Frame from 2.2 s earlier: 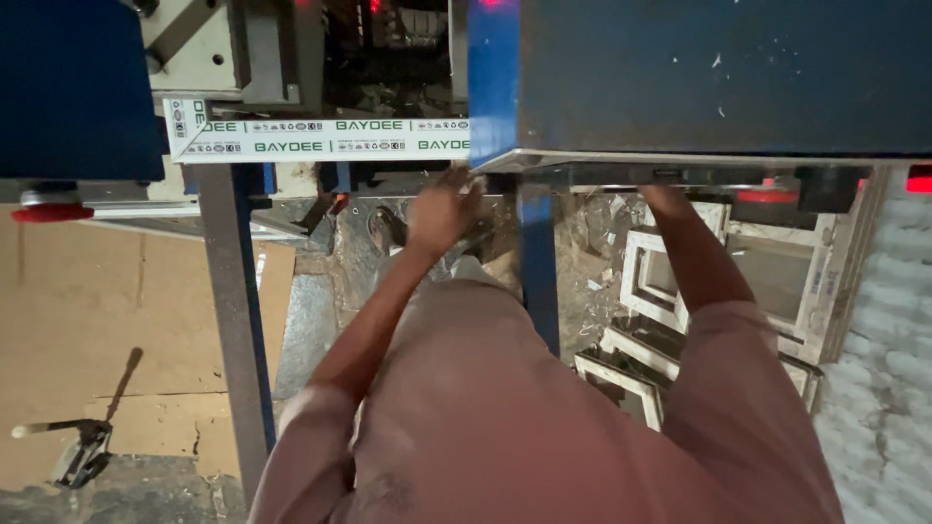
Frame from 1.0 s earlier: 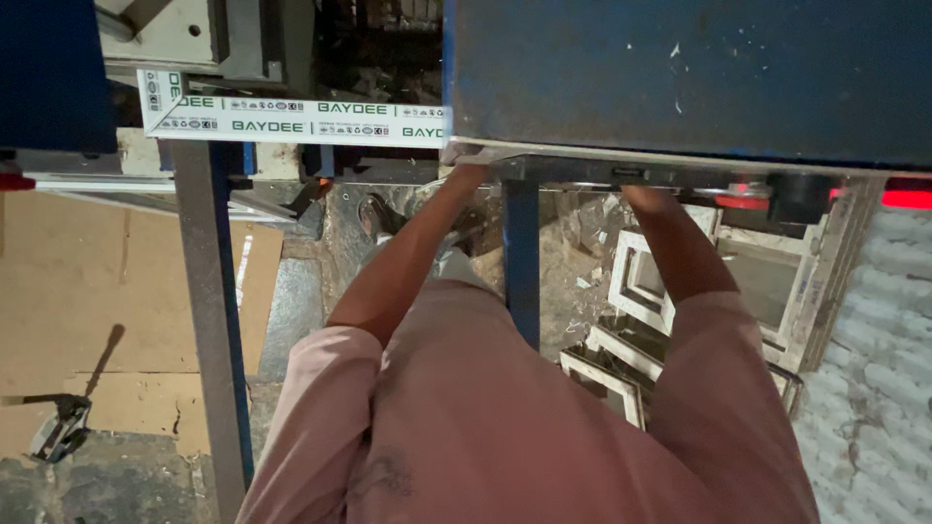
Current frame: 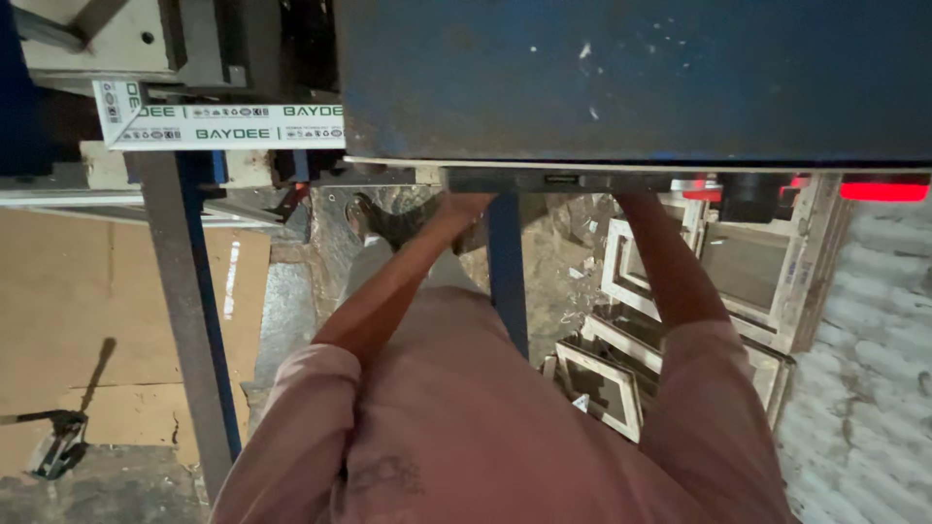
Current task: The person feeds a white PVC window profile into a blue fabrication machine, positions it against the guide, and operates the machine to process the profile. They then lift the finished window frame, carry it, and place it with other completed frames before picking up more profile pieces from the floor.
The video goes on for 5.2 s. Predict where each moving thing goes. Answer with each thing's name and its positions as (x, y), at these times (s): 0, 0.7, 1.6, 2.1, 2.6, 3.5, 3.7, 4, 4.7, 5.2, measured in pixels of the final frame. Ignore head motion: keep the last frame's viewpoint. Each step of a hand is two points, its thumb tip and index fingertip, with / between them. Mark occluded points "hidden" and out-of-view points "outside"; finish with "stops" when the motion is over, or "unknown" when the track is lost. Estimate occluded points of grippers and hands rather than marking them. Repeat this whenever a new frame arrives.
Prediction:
small metal scraper knife: hidden hidden hidden hidden hidden (289, 183) (195, 118) (180, 111) (159, 136) (168, 156)
left hand: (516, 169)/(513, 160) (509, 152)/(507, 132) (514, 117)/(508, 99) (556, 187)/(547, 180) (508, 163)/(501, 156) (241, 223)/(244, 230) (209, 228)/(203, 218) (225, 235)/(215, 231) (231, 245)/(218, 229) (227, 240)/(213, 221)
right hand: (574, 137)/(572, 127) (569, 123)/(565, 110) (563, 107)/(557, 92) (581, 184)/(575, 174) (543, 162)/(553, 174) (282, 180)/(283, 188) (187, 131)/(199, 147) (170, 111)/(181, 133) (145, 140)/(146, 149) (151, 160)/(160, 166)

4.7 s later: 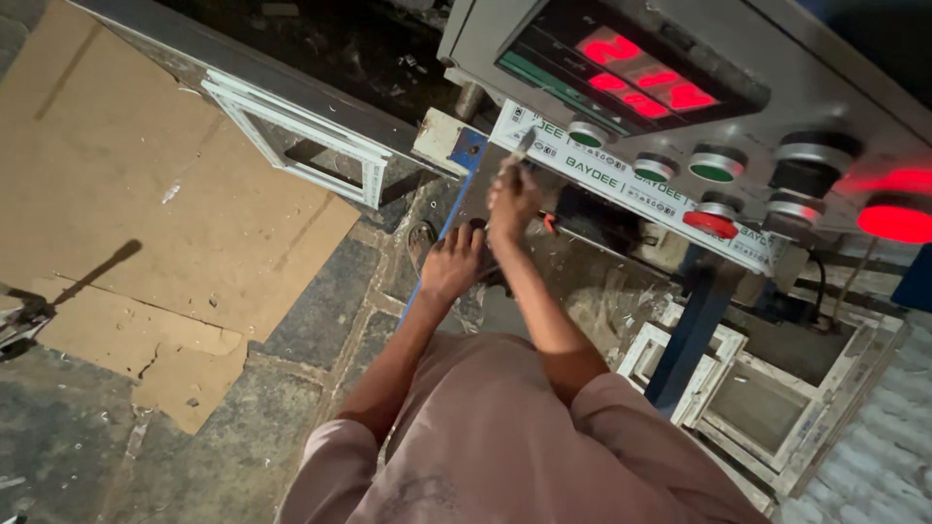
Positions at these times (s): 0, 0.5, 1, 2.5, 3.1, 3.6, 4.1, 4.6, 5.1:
small metal scraper knife: (518, 154) (523, 175) (534, 148) (522, 155) (514, 153) (506, 162) (530, 148) (502, 154) (433, 264)
right hand: (506, 152)/(495, 157) (514, 173)/(500, 176) (529, 142)/(519, 152) (518, 142)/(507, 156) (514, 139)/(500, 156) (508, 145)/(490, 151) (530, 146)/(512, 159) (496, 143)/(480, 157) (414, 270)/(412, 266)

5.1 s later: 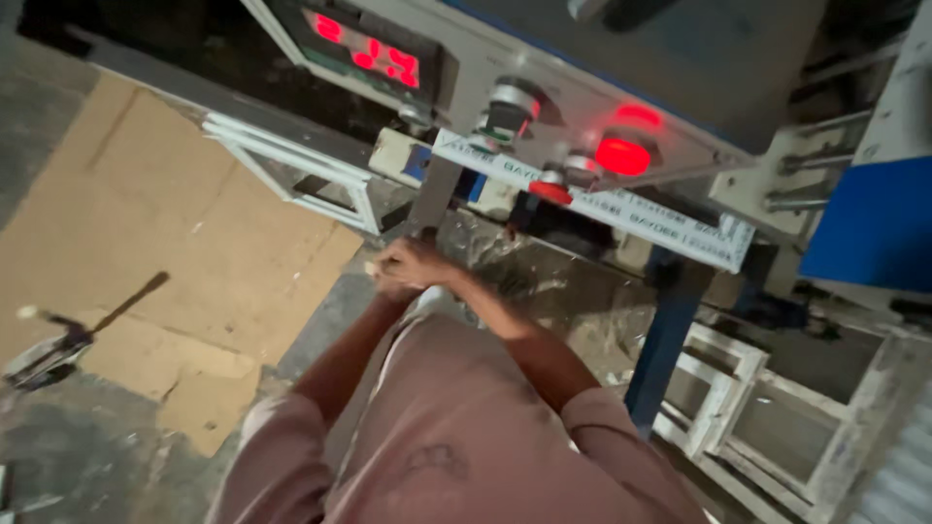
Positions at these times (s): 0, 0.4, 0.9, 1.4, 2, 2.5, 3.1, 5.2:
small metal scraper knife: (382, 266) (466, 158) (449, 163) (471, 163) (451, 154) (474, 163) (373, 205) hidden
left hand: (440, 252)/(433, 235) (439, 245)/(432, 232) (445, 251)/(435, 235) (441, 246)/(432, 235) (443, 247)/(435, 234) (442, 249)/(433, 235) (449, 255)/(444, 231) (517, 187)/(530, 202)
right hand: (362, 271)/(362, 268) (466, 145)/(452, 160) (442, 153)/(435, 167) (460, 149)/(444, 161) (444, 140)/(437, 160) (465, 158)/(458, 170) (368, 186)/(367, 189) unknown

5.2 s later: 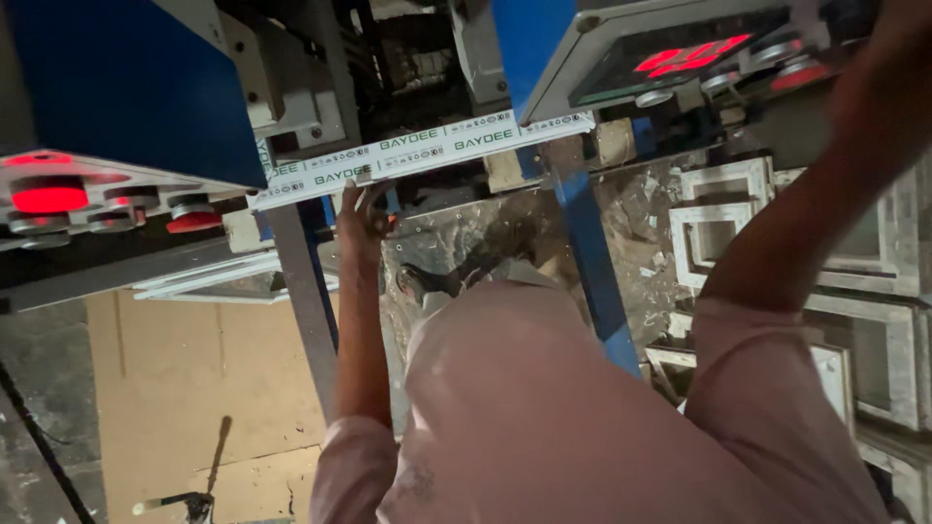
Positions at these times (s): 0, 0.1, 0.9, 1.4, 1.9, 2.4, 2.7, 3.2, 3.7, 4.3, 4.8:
white PVC window frame with green BAYDEE tape: (425, 154) (425, 151) (417, 144) (415, 127) (405, 61) (410, 49) (407, 41) (402, 80) (442, 211) (418, 306) (420, 325)
left hand: (351, 181)/(376, 184) (341, 159)/(364, 172) (337, 140)/(356, 152) (329, 138)/(346, 155) (330, 141)/(349, 149) (332, 128)/(345, 145) (329, 126)/(342, 134) (354, 186)/(360, 192) (432, 341)/(430, 340) (416, 417)/(413, 423) (427, 422)/(416, 428)

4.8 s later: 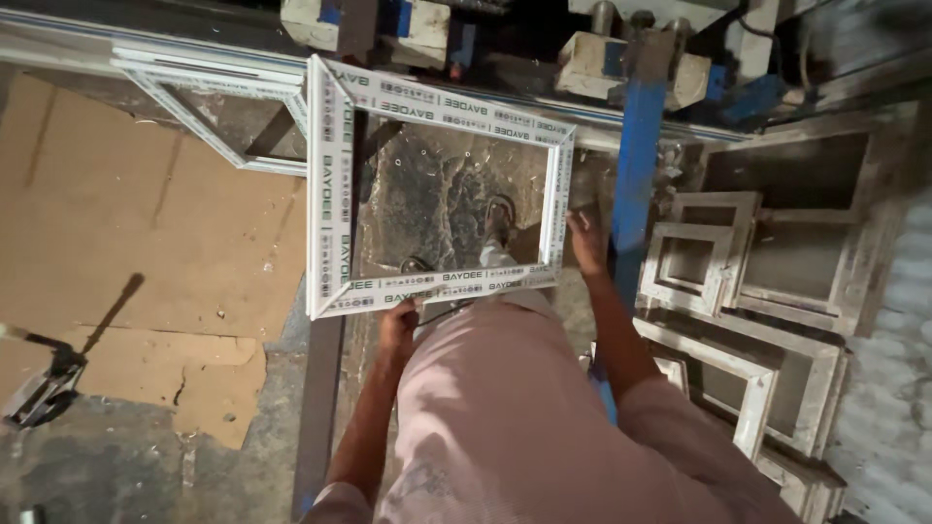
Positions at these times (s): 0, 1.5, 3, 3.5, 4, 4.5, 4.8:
white PVC window frame with green BAYDEE tape: (444, 196) (415, 167) (293, 253) (300, 240) (358, 228) stops
left hand: (418, 295)/(404, 297) (356, 301)/(376, 285) (190, 333)/(209, 284) (344, 348)/(320, 317) (402, 333)/(396, 329) (399, 331)/(396, 331) (384, 331)/(383, 329)
right hand: (563, 196)/(564, 195) (574, 160)/(556, 158) (450, 180)/(425, 183) (454, 142)/(443, 160) (484, 143)/(485, 139) stops

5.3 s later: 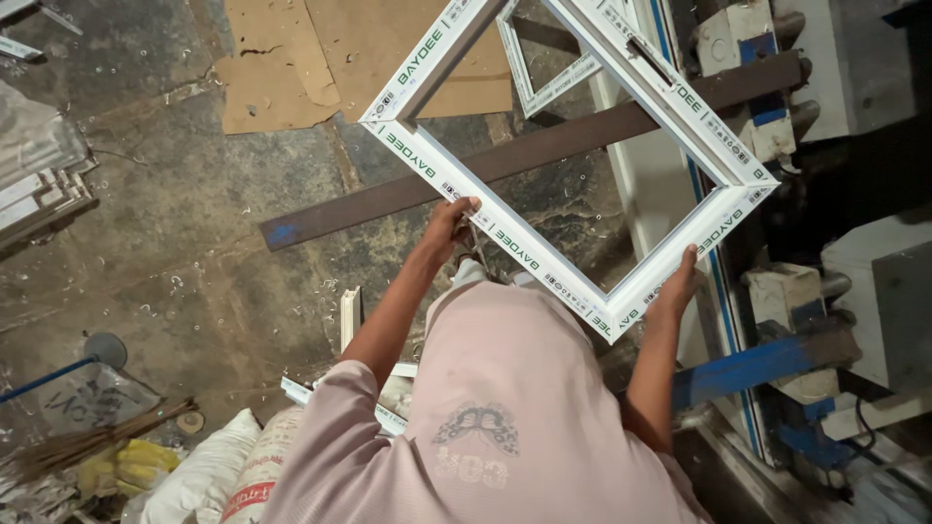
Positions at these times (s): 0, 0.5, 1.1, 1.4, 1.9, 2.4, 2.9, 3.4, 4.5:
white PVC window frame with green BAYDEE tape: (568, 134) (568, 134) (561, 129) (557, 137) (552, 137) (552, 132) (510, 5) outside outside
bunch of white PVC window frames: (556, 51) (556, 51) (556, 51) (556, 51) (556, 51) (556, 51) (556, 51) outside outside
left hand: (479, 194)/(481, 201) (478, 188)/(479, 197) (525, 245)/(522, 250) (527, 250)/(521, 254) (525, 254)/(515, 254) (514, 242)/(506, 258) (569, 61)/(544, 33) outside outside
right hand: (701, 233)/(684, 233) (700, 229)/(682, 229) (689, 221)/(673, 215) (688, 225)/(666, 218) (719, 249)/(665, 222) (676, 211)/(670, 200) (569, 29)/(582, 18) outside outside

